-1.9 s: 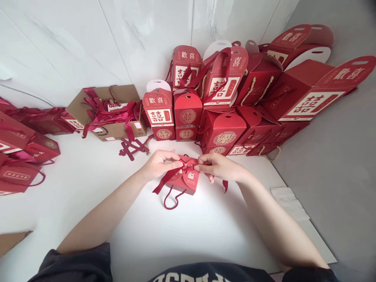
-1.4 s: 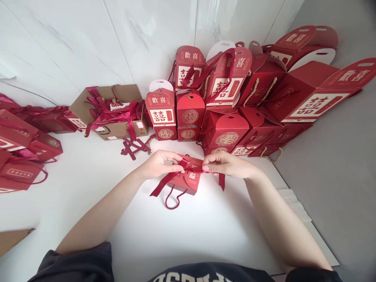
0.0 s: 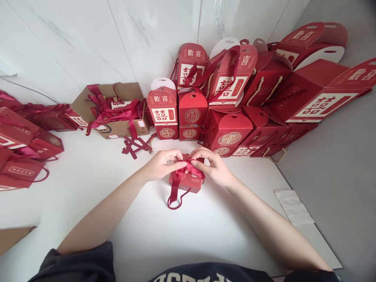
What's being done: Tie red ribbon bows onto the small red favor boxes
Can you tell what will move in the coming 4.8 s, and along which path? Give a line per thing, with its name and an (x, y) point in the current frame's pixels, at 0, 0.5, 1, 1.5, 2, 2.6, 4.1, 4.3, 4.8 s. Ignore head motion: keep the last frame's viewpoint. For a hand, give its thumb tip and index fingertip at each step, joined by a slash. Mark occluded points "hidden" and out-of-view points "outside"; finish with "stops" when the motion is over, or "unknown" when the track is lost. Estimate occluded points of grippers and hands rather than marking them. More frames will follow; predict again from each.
left hand: (187, 164)/(181, 167) (187, 161)/(182, 169) (186, 172)/(187, 166) (182, 168)/(187, 168) (182, 167)/(185, 170) (184, 165)/(180, 167) (173, 162)/(180, 163) (168, 160)/(177, 162) (173, 163)/(179, 164)
right hand: (193, 161)/(191, 164) (191, 170)/(189, 172) (194, 170)/(188, 173) (194, 171)/(193, 177) (190, 169)/(185, 165) (193, 166)/(189, 166) (202, 162)/(206, 163) (202, 165)/(206, 166) (203, 164)/(206, 166)

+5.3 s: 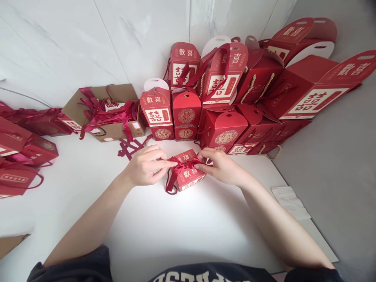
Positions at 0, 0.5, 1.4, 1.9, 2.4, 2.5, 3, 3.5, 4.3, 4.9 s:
red favor box with double-happiness print: (187, 171) (187, 171) (187, 171) (183, 173) (182, 174) (182, 175) (185, 178) stops
red satin ribbon bow: (185, 165) (185, 165) (184, 165) (182, 165) (183, 167) (182, 168) (185, 174) (184, 174) (179, 174) (177, 171)
left hand: (164, 164)/(176, 165) (162, 165)/(173, 167) (169, 168)/(169, 169) (176, 158)/(172, 169) (179, 161)/(180, 169) (179, 159)/(180, 167) (186, 181)/(177, 176) (186, 182)/(182, 176) (178, 169)/(173, 176) (176, 165)/(168, 173)
right hand: (198, 165)/(200, 167) (197, 165)/(200, 167) (197, 162)/(206, 169) (196, 165)/(206, 174) (196, 171)/(210, 178) (197, 174)/(212, 181) (193, 162)/(190, 162) (191, 164)/(193, 175) (181, 176)/(181, 174) (184, 171)/(184, 169)

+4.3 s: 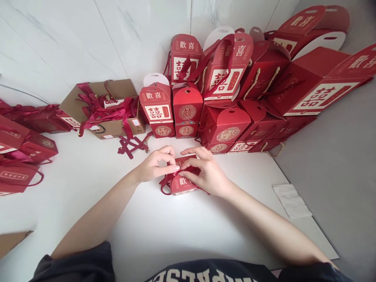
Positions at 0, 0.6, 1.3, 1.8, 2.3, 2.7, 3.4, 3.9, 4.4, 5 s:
red satin ribbon bow: (180, 172) (178, 168) (184, 171) (184, 171) (183, 169) (183, 168) (182, 172) (189, 174) (184, 172) (183, 172)
left hand: (179, 167)/(174, 174) (177, 163)/(169, 170) (181, 163)/(164, 168) (180, 163)/(170, 170) (177, 167)/(169, 171) (176, 163)/(162, 171) (177, 167)/(161, 175) (187, 174)/(161, 168) (170, 176)/(165, 172) (170, 181)/(168, 186)
right hand: (182, 173)/(182, 172) (185, 169)/(185, 167) (209, 195)/(217, 199) (215, 196)/(215, 196) (193, 165)/(196, 170) (193, 167)/(201, 171) (197, 173)/(205, 177) (189, 166)/(197, 165) (192, 165)/(197, 170) (190, 162)/(194, 173)

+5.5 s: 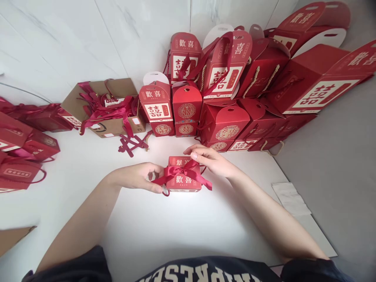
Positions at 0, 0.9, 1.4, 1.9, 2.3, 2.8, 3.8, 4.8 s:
red satin ribbon bow: (182, 171) (185, 167) (186, 166) (186, 164) (185, 168) (183, 168) stops
left hand: (163, 190)/(164, 184) (178, 165)/(165, 168) (181, 166)/(164, 166) (183, 165)/(165, 166) (185, 169)/(168, 169) (186, 177)/(162, 173) (179, 178)/(163, 172) (171, 181)/(166, 176)
right hand: (191, 155)/(192, 166) (164, 202)/(160, 189) (168, 208)/(167, 203) (183, 191)/(176, 197) (196, 206)/(184, 204) (195, 178)/(195, 158) (196, 172)/(192, 158) (204, 173)/(200, 166)

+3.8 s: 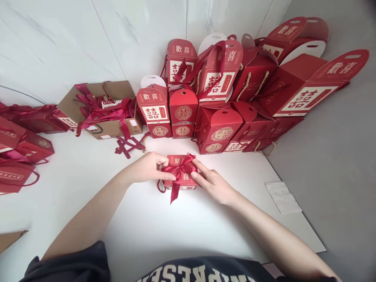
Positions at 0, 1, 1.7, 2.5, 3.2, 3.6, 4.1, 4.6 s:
red favor box with double-happiness print: (181, 172) (182, 171) (183, 175) (175, 167) outside outside outside hidden
red satin ribbon bow: (180, 168) (179, 166) (181, 169) (174, 164) hidden outside hidden hidden
left hand: (176, 178)/(160, 173) (168, 181)/(163, 177) (175, 195)/(180, 160) (174, 181)/(165, 150) outside outside (57, 123)/outside (117, 116)/(109, 113)
right hand: (192, 172)/(189, 159) (200, 173)/(197, 167) (200, 182)/(206, 191) (199, 172)/(196, 175) (195, 180)/(194, 181) stops

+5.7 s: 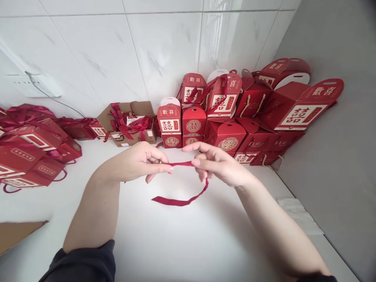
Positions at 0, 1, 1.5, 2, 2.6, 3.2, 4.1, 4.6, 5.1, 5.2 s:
red satin ribbon strip: (191, 166) (173, 152) (150, 160) (171, 165) (195, 172) (203, 170) (216, 204) (242, 198) (299, 181) (262, 180)
red favor box with gold medallion: (226, 138) (226, 137) (224, 144) (193, 167) (194, 172) (194, 172) (194, 172) (194, 172) (177, 174) (175, 174)
left hand: (172, 170)/(164, 178) (156, 141)/(153, 148) (144, 146)/(152, 150) unknown
right hand: (192, 162)/(184, 152) (239, 130)/(238, 118) (238, 134)/(231, 134) (197, 174)/(198, 177) (199, 150)/(189, 154) (221, 129)/(208, 131) (211, 134)/(206, 136) (268, 114)/(260, 132) (289, 175)/(271, 181) (241, 176)/(240, 183)

